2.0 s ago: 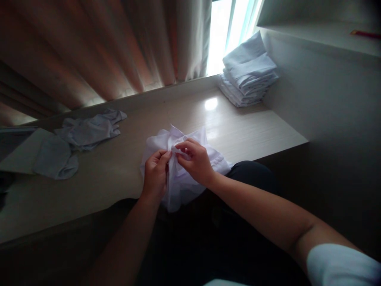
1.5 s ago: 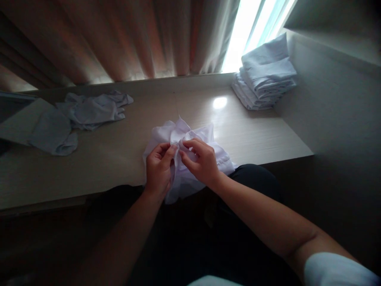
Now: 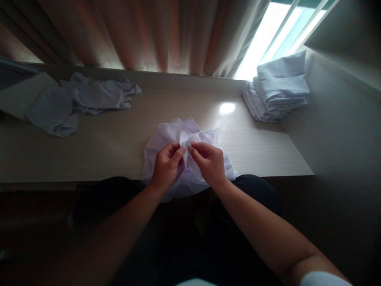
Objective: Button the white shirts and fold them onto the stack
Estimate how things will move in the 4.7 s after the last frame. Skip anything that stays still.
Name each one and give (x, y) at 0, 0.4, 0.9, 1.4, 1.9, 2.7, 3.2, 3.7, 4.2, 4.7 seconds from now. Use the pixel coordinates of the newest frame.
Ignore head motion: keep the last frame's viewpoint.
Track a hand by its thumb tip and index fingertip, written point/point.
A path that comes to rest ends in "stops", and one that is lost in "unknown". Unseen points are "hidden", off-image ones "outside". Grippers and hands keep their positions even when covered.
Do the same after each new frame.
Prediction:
left hand: (186, 147)/(186, 150) (184, 147)/(183, 152) (187, 149)/(187, 153) (188, 150)/(188, 155) (187, 152)/(184, 157) (187, 151)/(186, 157) (188, 153)/(188, 157) (189, 157)/(188, 159) stops
right hand: (189, 149)/(187, 147) (192, 150)/(186, 147) (192, 151)/(192, 149) (193, 152)/(192, 150) (192, 153)/(191, 151) (193, 152)/(191, 150) (193, 153)/(192, 151) (193, 155)/(192, 154) stops

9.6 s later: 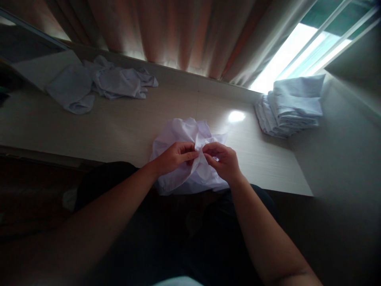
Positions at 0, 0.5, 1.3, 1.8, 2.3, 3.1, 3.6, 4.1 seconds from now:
left hand: (200, 155)/(198, 159) (200, 156)/(199, 159) (200, 156)/(200, 159) (201, 156)/(200, 159) (200, 157)/(198, 161) (199, 150)/(196, 156) (194, 148)/(189, 153) (193, 147)/(187, 152)
right hand: (202, 157)/(202, 153) (202, 157)/(202, 153) (201, 157)/(202, 154) (201, 158)/(202, 154) (201, 161)/(201, 157) (202, 152)/(204, 154) (195, 154)/(201, 163) (198, 156)/(204, 164)

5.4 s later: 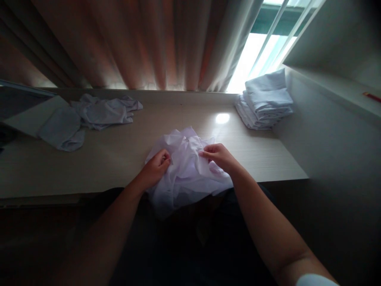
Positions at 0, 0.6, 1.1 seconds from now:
left hand: (173, 161)/(170, 163) (175, 155)/(170, 148) (183, 161)/(177, 164)
right hand: (199, 155)/(204, 160) (191, 157)/(194, 158) (185, 162)/(189, 161)

